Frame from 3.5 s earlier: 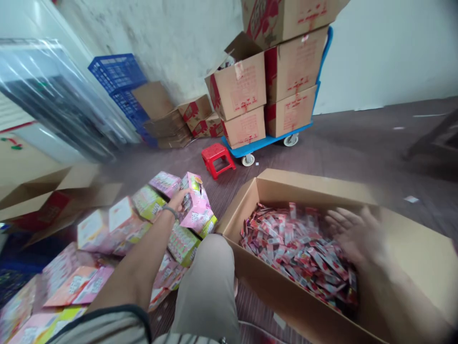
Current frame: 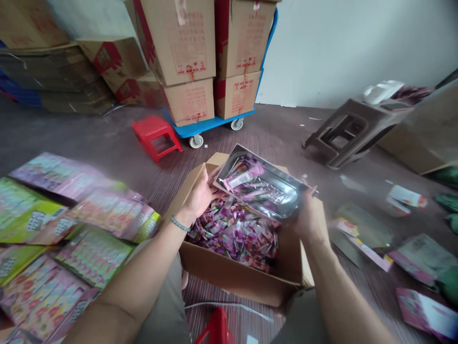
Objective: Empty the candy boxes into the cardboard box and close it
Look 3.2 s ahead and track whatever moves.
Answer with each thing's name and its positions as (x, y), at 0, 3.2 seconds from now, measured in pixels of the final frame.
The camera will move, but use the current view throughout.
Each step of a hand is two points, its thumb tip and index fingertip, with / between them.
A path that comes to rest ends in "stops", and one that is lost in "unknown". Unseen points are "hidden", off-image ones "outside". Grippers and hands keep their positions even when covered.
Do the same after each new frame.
pink and yellow candy box: (113, 213) (160, 189)
left hand: (206, 166)/(220, 165) (152, 188)/(155, 171)
right hand: (297, 185)/(287, 178) (251, 199)/(251, 195)

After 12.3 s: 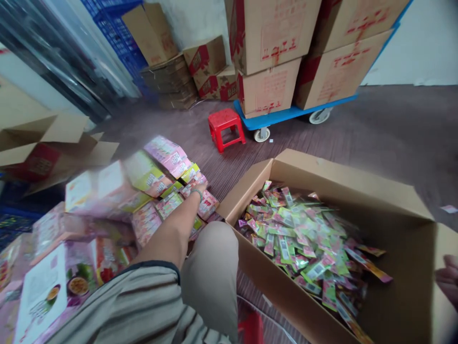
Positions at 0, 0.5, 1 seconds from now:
peach pink candy box: (201, 199) (200, 194) (216, 179)

